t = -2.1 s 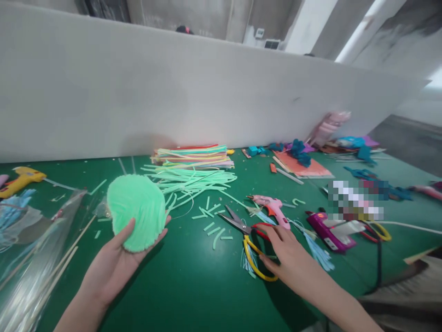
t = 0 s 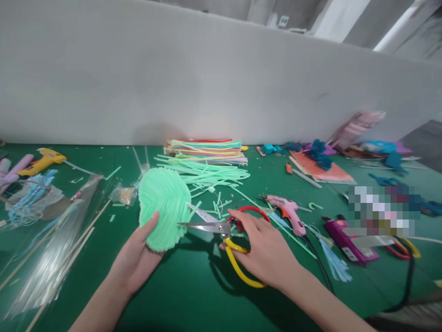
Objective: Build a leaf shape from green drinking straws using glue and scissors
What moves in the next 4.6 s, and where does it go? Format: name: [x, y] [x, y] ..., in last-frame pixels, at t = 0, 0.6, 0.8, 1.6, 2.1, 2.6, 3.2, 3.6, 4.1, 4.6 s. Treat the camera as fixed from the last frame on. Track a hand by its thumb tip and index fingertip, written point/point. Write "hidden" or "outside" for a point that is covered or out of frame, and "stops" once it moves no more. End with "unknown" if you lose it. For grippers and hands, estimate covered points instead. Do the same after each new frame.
green pipe-cleaner leaf with wire stem: [164, 208] [167, 209] [168, 211] [169, 212] [167, 211] [170, 214] stops
scissors with red and yellow handles: [230, 233] [222, 243] [221, 245] [222, 246] [232, 249] [222, 255] [218, 260] [216, 259] [215, 259] [219, 254]
left hand: [161, 214]/[165, 201] [162, 212]/[169, 201] [163, 212]/[170, 203] [162, 213]/[172, 204] [157, 209]/[167, 201] [160, 211]/[171, 204] [160, 211]/[175, 207] [160, 210]/[174, 205] stops
right hand: [226, 242]/[229, 212] [221, 251]/[224, 222] [220, 252]/[221, 226] [228, 242]/[225, 235] [221, 294]/[229, 236] [212, 297]/[224, 244] [208, 294]/[218, 247] [214, 264]/[216, 244] [222, 255]/[218, 249] [212, 258]/[221, 246]

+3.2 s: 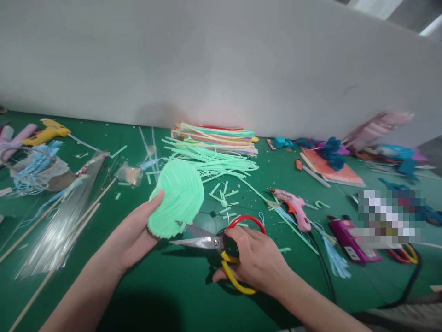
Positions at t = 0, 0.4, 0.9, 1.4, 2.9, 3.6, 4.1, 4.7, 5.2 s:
scissors with red and yellow handles: [225, 245] [223, 245] [222, 244] [228, 240] [226, 242] [220, 241] [221, 241] [215, 243] [216, 241]
left hand: [169, 193]/[182, 191] [169, 192]/[181, 189] [168, 191]/[182, 188] [167, 191]/[179, 186] [161, 188]/[174, 182] [158, 185]/[173, 179] [158, 185]/[173, 181] [156, 185]/[171, 178] [155, 184]/[169, 176]
right hand: [213, 276]/[225, 233] [220, 248]/[223, 230] [229, 241]/[224, 235] [220, 243]/[229, 232] [207, 269]/[226, 227] [205, 280]/[220, 231] [210, 309]/[222, 233] [195, 274]/[215, 229] [210, 240]/[216, 228]

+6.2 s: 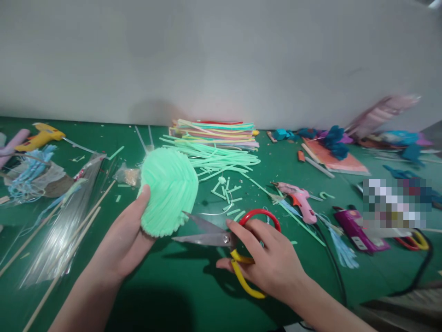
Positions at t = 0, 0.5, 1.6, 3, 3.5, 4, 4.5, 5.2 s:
green pipe-cleaner leaf with wire stem: [169, 191] [173, 196] [176, 199] [171, 193] [167, 190] [164, 191] [168, 197] [164, 195]
scissors with red and yellow handles: [233, 243] [224, 244] [221, 243] [260, 221] stops
left hand: [154, 185]/[167, 177] [160, 188]/[173, 182] [163, 190]/[177, 183] [176, 199]/[165, 181] [184, 205]/[164, 187] [185, 213]/[166, 193] [194, 216]/[183, 207] [190, 206]/[173, 189]
right hand: [218, 263]/[229, 222] [208, 283]/[220, 226] [206, 264]/[219, 230] [217, 227]/[211, 229] [206, 214]/[209, 227] [205, 216]/[210, 230] [203, 212]/[207, 224] [203, 212]/[202, 215]

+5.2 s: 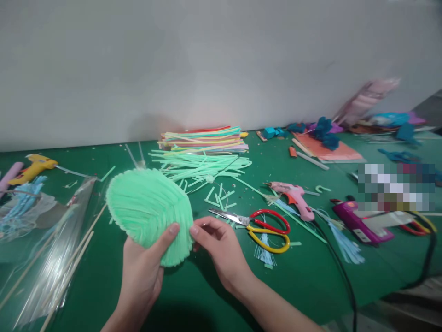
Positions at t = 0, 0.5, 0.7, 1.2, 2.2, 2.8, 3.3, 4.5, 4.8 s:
green pipe-cleaner leaf with wire stem: [151, 215] [157, 221] [166, 228] [179, 249] [175, 195] [177, 202] [175, 207] [174, 215] [176, 211]
left hand: [178, 223]/[162, 206] [152, 214]/[153, 209] [162, 221]/[159, 219] [183, 237]/[180, 228] [166, 224]/[164, 230] [133, 205]/[159, 194] [123, 207]/[153, 193] [133, 207]/[152, 195] [134, 210]/[150, 195]
right hand: [189, 228]/[191, 230] [225, 220]/[209, 204] [242, 243]/[217, 208] [195, 243]/[213, 246] [235, 190]/[234, 177] [226, 198]/[214, 213] [214, 211]/[213, 222] [200, 229]/[200, 233] [209, 218]/[212, 229]

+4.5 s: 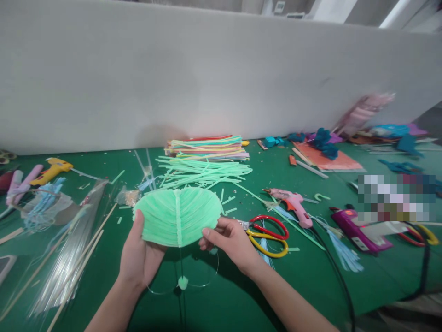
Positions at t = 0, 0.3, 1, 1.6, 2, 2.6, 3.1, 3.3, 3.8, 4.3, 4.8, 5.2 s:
green pipe-cleaner leaf with wire stem: [178, 217] [180, 212] [193, 202] [198, 202] [195, 208] [191, 221] [190, 217] [185, 215] [185, 215] [185, 215] [185, 213] [162, 192]
left hand: [143, 207]/[159, 197] [144, 209]/[157, 198] [188, 226]/[182, 216] [165, 213]/[180, 213] [145, 211]/[174, 215] [158, 213]/[168, 205] [154, 210]/[163, 201] [144, 211]/[148, 201] [193, 231]/[193, 209] [163, 213]/[162, 201] [146, 205]/[155, 200] [151, 204]/[156, 194]
right hand: [203, 229]/[202, 233] [211, 220]/[213, 230] [203, 227]/[204, 227] [208, 226]/[212, 203] [229, 205]/[216, 205] [221, 209]/[208, 213] [226, 205]/[217, 198] [225, 206]/[222, 196] [221, 209]/[218, 198] [178, 274]/[198, 274] [218, 266]/[217, 270] [217, 259]/[210, 263]

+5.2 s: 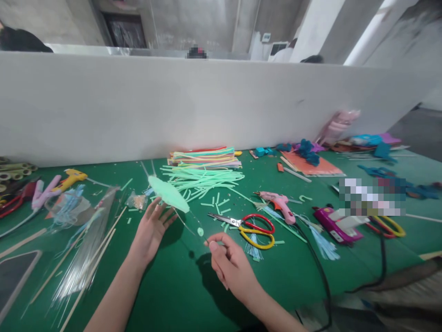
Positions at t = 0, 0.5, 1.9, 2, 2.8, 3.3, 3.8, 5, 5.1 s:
green pipe-cleaner leaf with wire stem: [168, 194] [163, 197] [190, 170] [192, 170] [186, 166] [217, 161] [208, 168] [197, 164] [211, 173]
left hand: [160, 202]/[163, 196] [146, 205]/[152, 195] [139, 202]/[165, 198] [163, 204]/[175, 202] [192, 223]/[195, 220] [192, 223]/[195, 218] [196, 229]/[202, 227] [206, 252]/[211, 233] [179, 241]/[181, 234]
right hand: [212, 240]/[208, 248] [205, 241]/[196, 254] [218, 243]/[224, 250] [216, 246]/[221, 250] [215, 240]/[218, 264] [222, 229]/[223, 251] [215, 233]/[215, 255] [210, 234]/[197, 243] [210, 233]/[197, 240]

